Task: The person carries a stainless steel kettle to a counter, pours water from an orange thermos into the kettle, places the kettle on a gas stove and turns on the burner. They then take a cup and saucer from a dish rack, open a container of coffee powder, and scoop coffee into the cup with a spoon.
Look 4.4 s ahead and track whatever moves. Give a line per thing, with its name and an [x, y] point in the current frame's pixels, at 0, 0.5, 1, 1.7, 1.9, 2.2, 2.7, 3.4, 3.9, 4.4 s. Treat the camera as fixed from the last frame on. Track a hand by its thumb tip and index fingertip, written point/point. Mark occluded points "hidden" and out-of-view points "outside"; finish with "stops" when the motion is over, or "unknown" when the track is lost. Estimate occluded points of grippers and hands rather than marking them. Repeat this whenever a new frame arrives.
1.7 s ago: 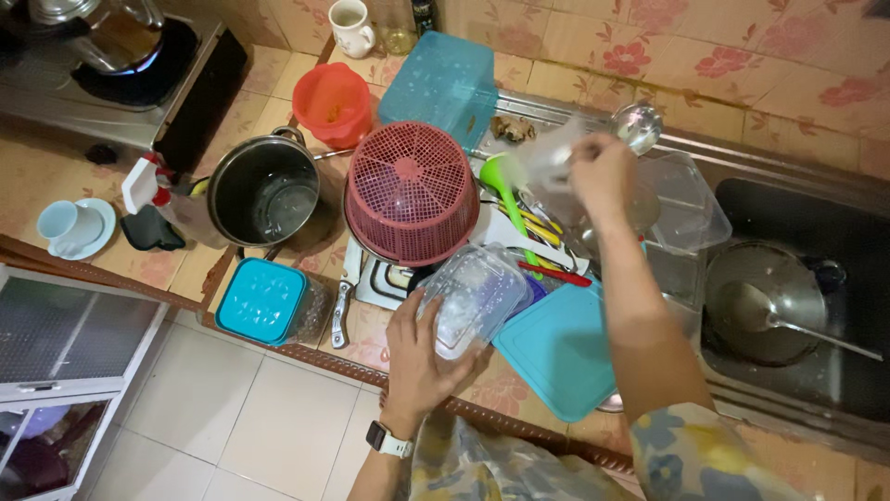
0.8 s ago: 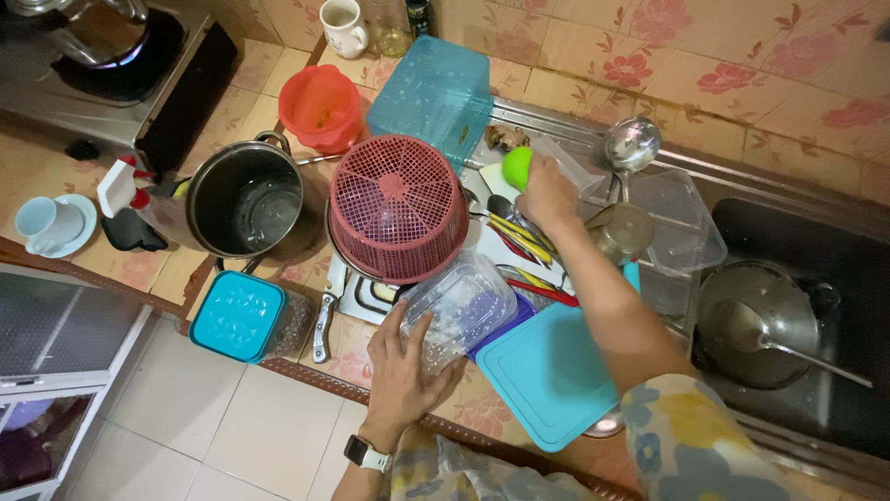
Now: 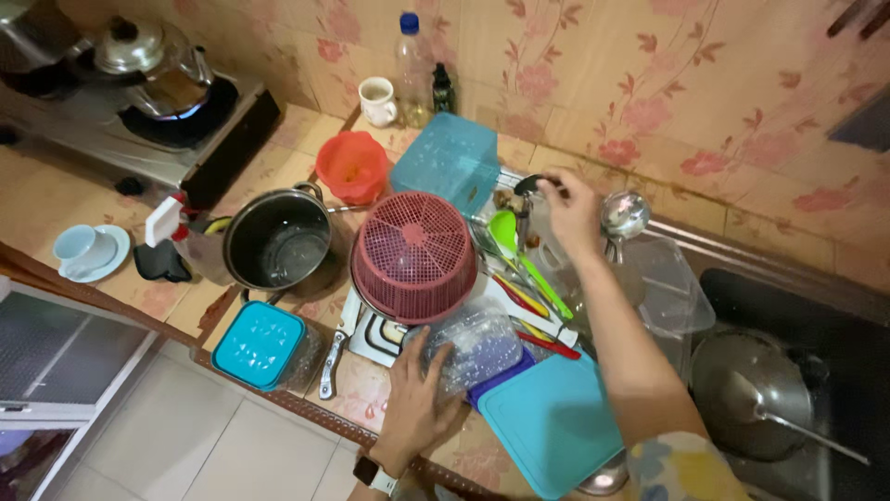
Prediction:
metal spoon: [535, 192] [395, 342] outside outside [79, 488] [124, 443] [187, 406] [207, 391] [215, 386] [202, 393]
clear container of coffee powder: [285, 354] [285, 354] [285, 354] [253, 365] [260, 361] [244, 368] [233, 366] [220, 361] stops
small teal square lid: [259, 344] [259, 344] [259, 344] [241, 352] [254, 346] [248, 349] [239, 348] [223, 341] [220, 338] [234, 320]
left hand: [462, 396]/[446, 343] [363, 371]/[327, 327] outside outside [72, 421]/[82, 412] [140, 402]/[148, 393] [218, 396]/[193, 376] [246, 387]/[205, 352] [253, 392]/[212, 345] [246, 391]/[197, 340]
right hand: [540, 183]/[544, 173] [410, 302]/[400, 291] outside [216, 364]/[237, 333] [236, 370]/[267, 314] [267, 353]/[289, 324] [238, 408]/[231, 331] [216, 394]/[201, 325] [212, 403]/[196, 325] [228, 363]/[219, 286]

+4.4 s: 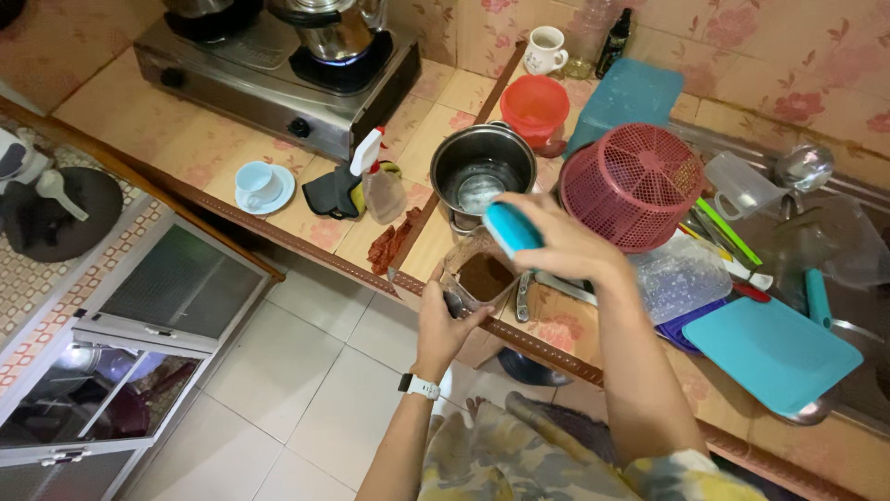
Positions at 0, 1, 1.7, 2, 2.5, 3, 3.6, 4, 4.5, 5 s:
metal spoon: [455, 306] [423, 296] [517, 252] [553, 240] [512, 224] [301, 199] outside outside outside [84, 98]
clear container of coffee powder: [481, 276] [493, 268] [493, 268] [493, 268] [462, 272] [81, 281] outside outside outside outside
small teal square lid: [512, 231] [561, 289] [549, 295] [549, 295] [549, 295] hidden hidden hidden hidden hidden
left hand: [493, 308]/[441, 257] [375, 263]/[398, 263] [436, 234]/[471, 229] [507, 322]/[427, 251] [485, 311]/[430, 255] [202, 303]/[79, 295] [34, 303]/outside [15, 206]/outside [28, 114]/outside [68, 103]/[17, 49]
right hand: [517, 268]/[498, 198] [536, 307]/[573, 269] [565, 235]/[529, 241] [604, 233]/[575, 230] [551, 208]/[531, 211] [337, 190]/[319, 192] outside outside outside [89, 95]/[97, 100]

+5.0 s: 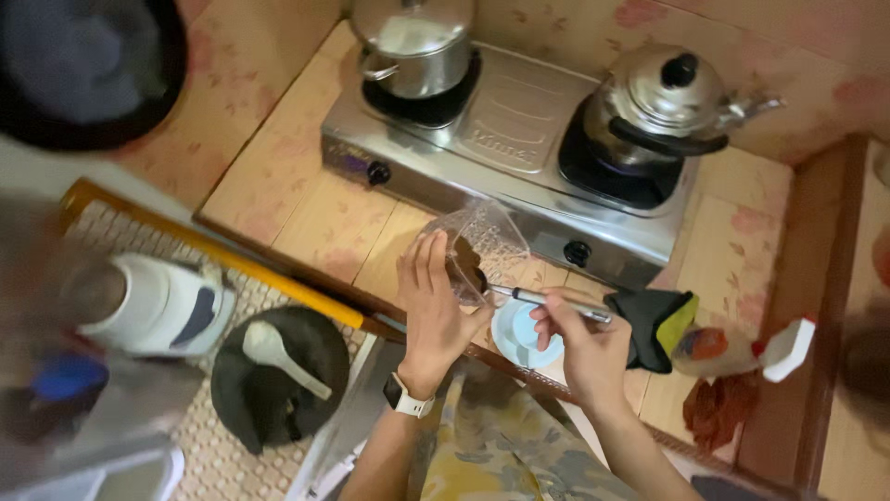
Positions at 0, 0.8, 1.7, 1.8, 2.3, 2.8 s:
metal spoon: [526, 295] [525, 283] [558, 269] [562, 270] [629, 290] [643, 305]
clear container of coffee powder: [473, 250] [480, 222] [500, 224] [504, 230] [539, 280] [507, 331]
left hand: [494, 300]/[440, 235] [489, 281]/[452, 201] [499, 289]/[469, 203] [504, 292]/[474, 208] [545, 325]/[497, 263] [513, 361]/[452, 322]
right hand: [555, 299]/[545, 295] [558, 291]/[545, 288] [597, 277]/[588, 273] [605, 277]/[596, 272] [676, 290]/[661, 290] [679, 301]/[665, 300]

